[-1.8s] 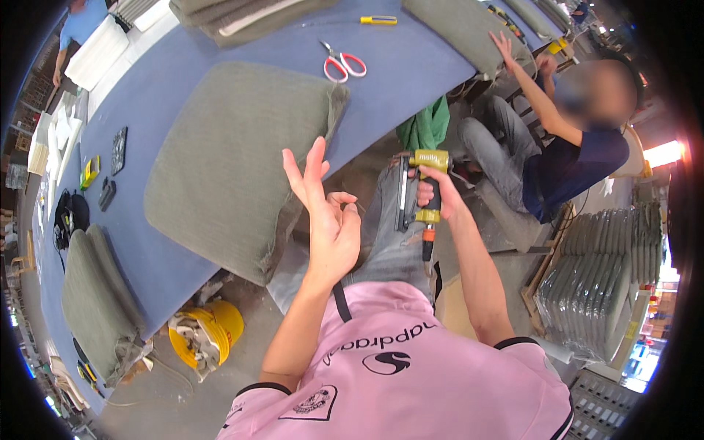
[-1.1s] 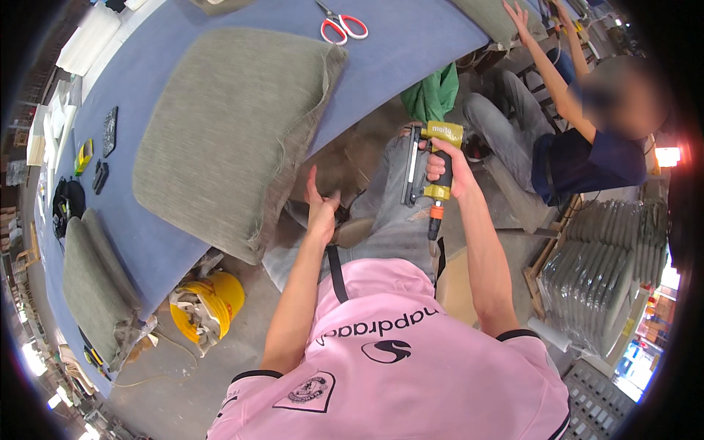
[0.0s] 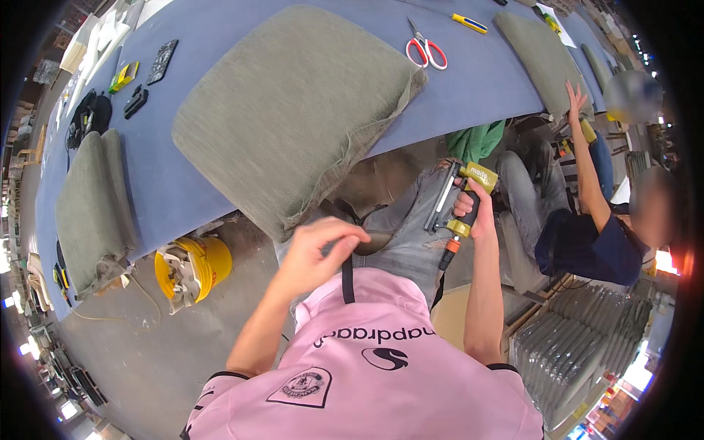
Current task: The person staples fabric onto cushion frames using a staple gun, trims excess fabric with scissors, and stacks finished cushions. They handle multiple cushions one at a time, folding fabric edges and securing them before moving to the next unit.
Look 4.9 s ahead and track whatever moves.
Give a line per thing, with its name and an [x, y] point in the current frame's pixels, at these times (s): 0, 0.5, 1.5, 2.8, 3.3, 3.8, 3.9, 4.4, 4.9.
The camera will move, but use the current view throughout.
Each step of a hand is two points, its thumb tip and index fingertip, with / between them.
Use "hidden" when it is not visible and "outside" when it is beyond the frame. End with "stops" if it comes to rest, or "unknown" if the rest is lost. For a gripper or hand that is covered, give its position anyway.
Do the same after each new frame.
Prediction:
yellow and black pneumatic staple gun: [465, 198] [424, 214] [385, 203] [376, 208] [374, 207] [367, 217] [364, 221] [391, 213] [417, 192]
grey-green fabric cushion: [295, 115] [293, 108] [294, 117] [296, 109] [292, 119] [292, 121] [293, 122] [305, 93] [307, 99]
left hand: [352, 233]/[359, 229] [317, 136]/[320, 141] [338, 163]/[322, 163] [327, 174]/[306, 171] [330, 176]/[306, 171] [331, 173]/[308, 172] [334, 171]/[310, 171] [361, 128]/[336, 133] [359, 155]/[338, 152]
right hand: [471, 180]/[459, 182] [400, 228]/[411, 212] [370, 234]/[378, 203] [363, 234]/[371, 202] [360, 238]/[369, 204] [357, 246]/[365, 207] [356, 243]/[364, 209] [383, 238]/[392, 205] [413, 207]/[420, 178]

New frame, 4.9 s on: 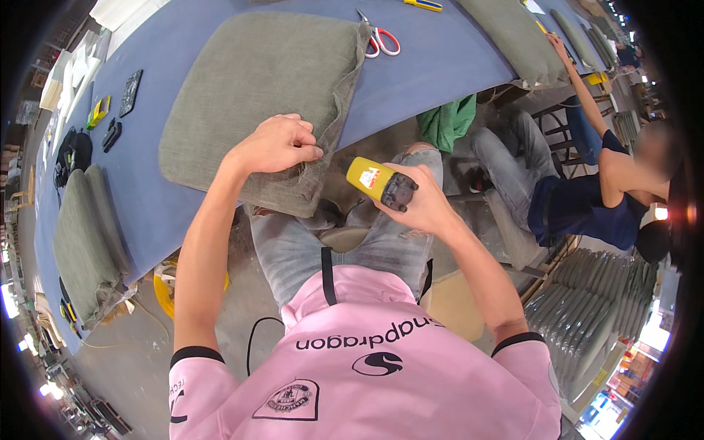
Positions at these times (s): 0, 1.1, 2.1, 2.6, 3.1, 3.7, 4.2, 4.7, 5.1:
yellow and black pneumatic staple gun: [378, 183] [360, 183] [359, 193] [359, 194] [352, 203] [351, 206] [423, 123] [450, 60] [450, 60]
grey-green fabric cushion: [264, 108] [264, 107] [265, 111] [263, 107] [264, 111] [265, 111] [266, 101] [266, 89] [254, 95]
left hand: [317, 155]/[297, 155] [307, 170]/[284, 167] [302, 179]/[279, 179] [305, 182]/[279, 181] [302, 186]/[275, 183] [298, 187]/[275, 185] [309, 204]/[297, 157] [293, 200]/[299, 165] unknown
right hand: [377, 199]/[380, 169] [362, 200]/[361, 179] [356, 214]/[355, 194] [358, 215]/[363, 202] [350, 221]/[356, 203] [347, 225]/[355, 216] [409, 140]/[417, 125] [409, 102]/[417, 82] [497, 95]/[469, 40]

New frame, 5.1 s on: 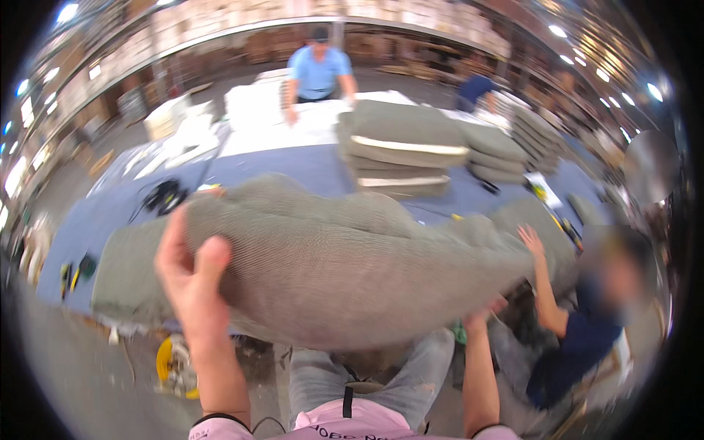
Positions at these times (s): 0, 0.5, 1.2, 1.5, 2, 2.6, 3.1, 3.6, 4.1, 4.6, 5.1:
grey-green fabric cushion: [347, 264] [357, 339] [361, 344] [355, 343] [345, 310] [193, 249] stops
left hand: [233, 238]/[215, 198] [268, 296]/[257, 280] [295, 281]/[292, 285] [286, 281]/[285, 286] [268, 359]/[253, 352] [182, 386]/[184, 382] [305, 327]/[312, 323] [387, 308]/[401, 297] [333, 260]/[336, 253] [338, 254]/[341, 245] [337, 258]/[342, 252]
right hand: [490, 286]/[480, 255] [437, 308]/[448, 294] [431, 339]/[442, 320] [425, 335]/[438, 316] [431, 288]/[433, 283] [213, 274]/[209, 264] outside [461, 434]/[448, 427] [380, 416]/[366, 409] [448, 384]/[438, 381] [442, 390]/[436, 388]

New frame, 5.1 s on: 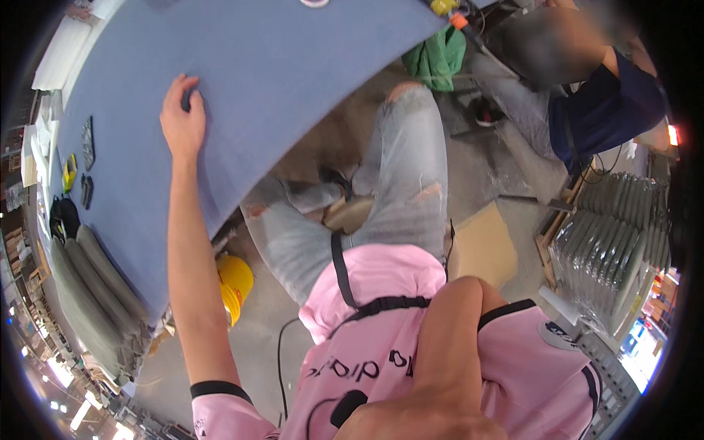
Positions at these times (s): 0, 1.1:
right hand: [462, 439]/[447, 429] [439, 194]/[439, 191]

